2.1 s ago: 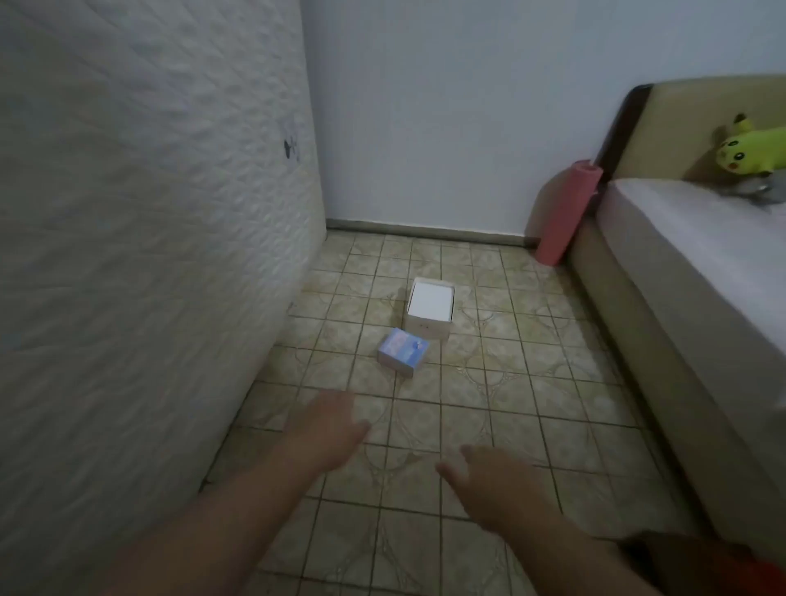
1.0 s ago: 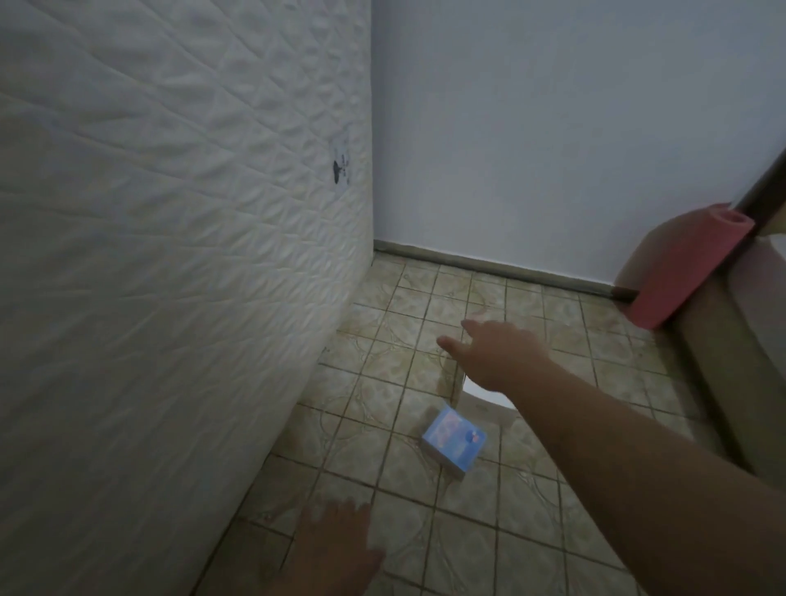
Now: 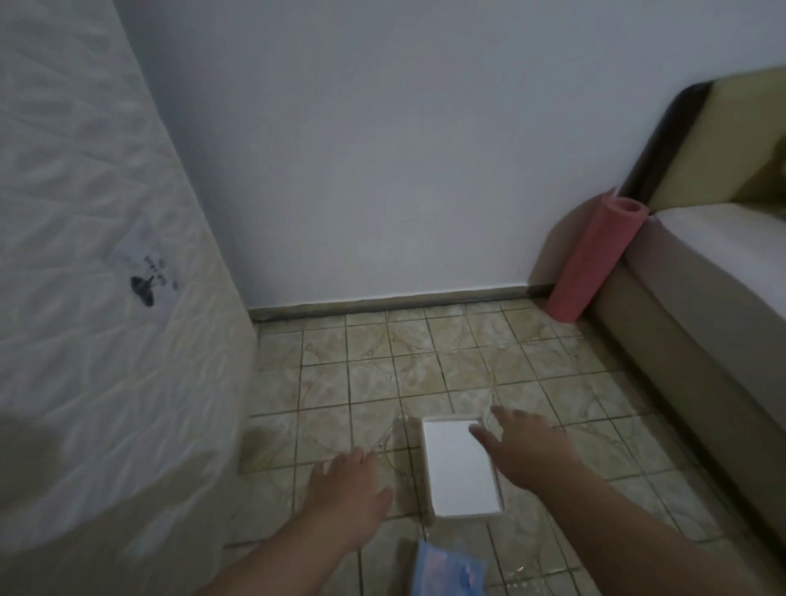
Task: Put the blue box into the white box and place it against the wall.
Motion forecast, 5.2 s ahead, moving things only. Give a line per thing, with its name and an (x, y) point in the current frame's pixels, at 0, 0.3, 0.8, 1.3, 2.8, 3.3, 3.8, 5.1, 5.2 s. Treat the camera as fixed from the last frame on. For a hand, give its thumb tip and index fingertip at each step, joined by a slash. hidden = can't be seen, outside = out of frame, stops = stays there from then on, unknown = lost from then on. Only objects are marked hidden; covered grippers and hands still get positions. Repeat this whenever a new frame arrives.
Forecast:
white cardboard box: (461, 468) (461, 468) (461, 468) (461, 468) (456, 465) (447, 433) (439, 403) (310, 326) (310, 325)
left hand: (393, 481)/(376, 445) (393, 442)/(375, 440) (425, 267)/(432, 256) (466, 337)/(486, 324) (453, 422)/(470, 412) unknown
right hand: (470, 422)/(492, 400) (470, 304)/(494, 298) (457, 310)/(488, 331) (495, 377)/(532, 418) (466, 511)/(487, 522) unknown

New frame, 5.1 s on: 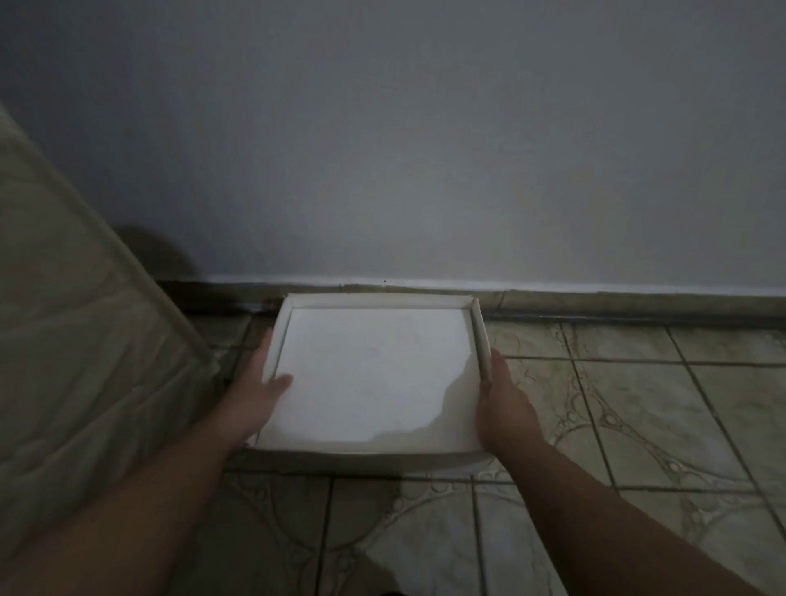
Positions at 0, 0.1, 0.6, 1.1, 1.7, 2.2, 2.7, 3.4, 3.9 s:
white cardboard box: (375, 379) (374, 378) (361, 369) (366, 375) stops
right hand: (485, 375)/(495, 345) (481, 375)/(498, 340) (448, 374)/(480, 334) (709, 497)/(751, 437) unknown

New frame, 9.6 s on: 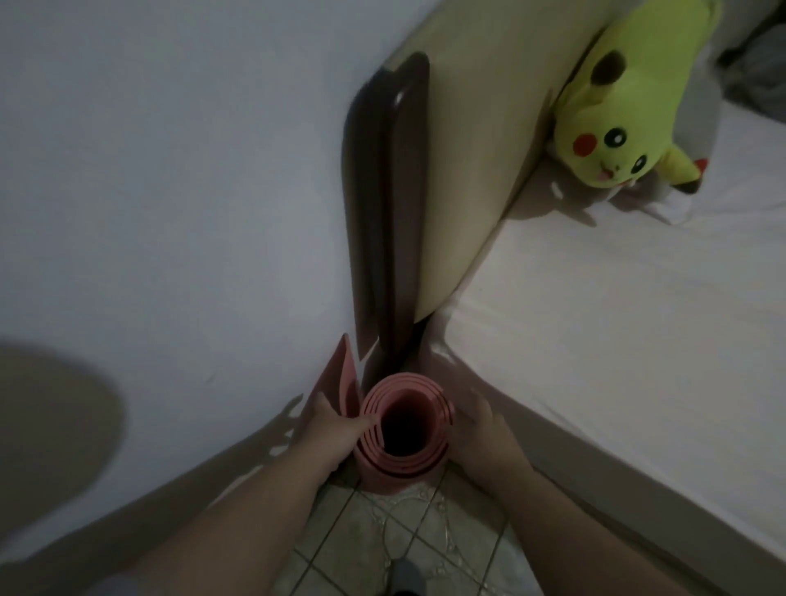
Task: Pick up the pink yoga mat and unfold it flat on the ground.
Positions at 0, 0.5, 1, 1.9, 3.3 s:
pink yoga mat: (403, 430) (405, 438) (427, 515) hidden hidden
left hand: (385, 412)/(322, 389) (388, 429)/(372, 390) (400, 514)/(398, 458) unknown
right hand: (435, 426)/(467, 388) (434, 424)/(432, 401) (471, 501)/(455, 471) unknown

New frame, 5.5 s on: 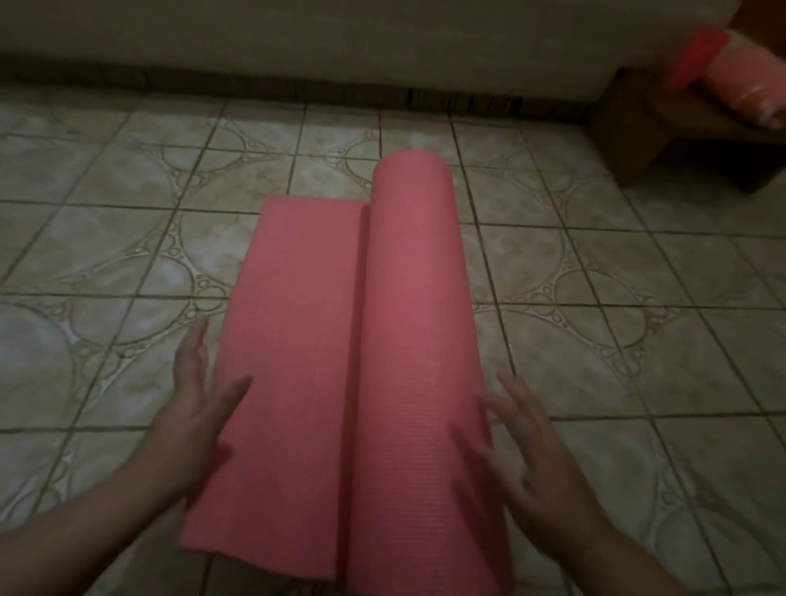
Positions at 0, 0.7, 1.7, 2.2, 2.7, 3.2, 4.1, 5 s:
pink yoga mat: (375, 375) (373, 376) (363, 381) (329, 377) (318, 391) (338, 391) (322, 387) (306, 386)
left hand: (289, 383)/(244, 335) (349, 489)/(343, 394) (361, 484)/(354, 387) (308, 510)/(305, 401) (306, 471)/(285, 390) (352, 477)/(345, 380) (346, 471)/(330, 370) (293, 477)/(262, 376)
right hand: (487, 452)/(478, 368) (389, 401)/(445, 317) (433, 401)/(505, 348) (411, 420)/(474, 352) (487, 382)/(520, 335) (488, 406)/(545, 327) (533, 354)/(551, 325) (444, 391)/(505, 322)

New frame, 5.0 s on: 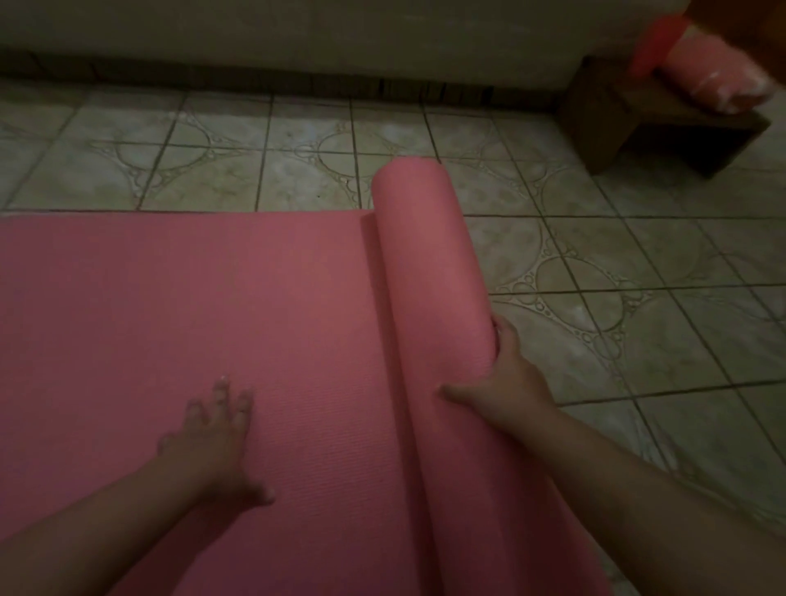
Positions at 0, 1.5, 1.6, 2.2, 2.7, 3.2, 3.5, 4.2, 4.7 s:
pink yoga mat: (295, 393) (299, 395) (285, 394) (318, 395) (321, 394) (341, 388) (343, 391) (303, 390) (344, 391)
left hand: (285, 488)/(245, 385) (299, 486)/(278, 372) (283, 485)/(263, 372) (349, 474)/(305, 369) (325, 472)/(293, 373) (288, 480)/(247, 374) (317, 454)/(256, 367) (276, 469)/(245, 375) (318, 486)/(314, 378)
right hand: (437, 388)/(494, 314) (454, 408)/(455, 312) (435, 411)/(431, 315) (508, 402)/(571, 327) (520, 414)/(536, 314) (531, 400)/(575, 321) (500, 438)/(550, 328) (475, 440)/(484, 319) (555, 405)/(592, 342)

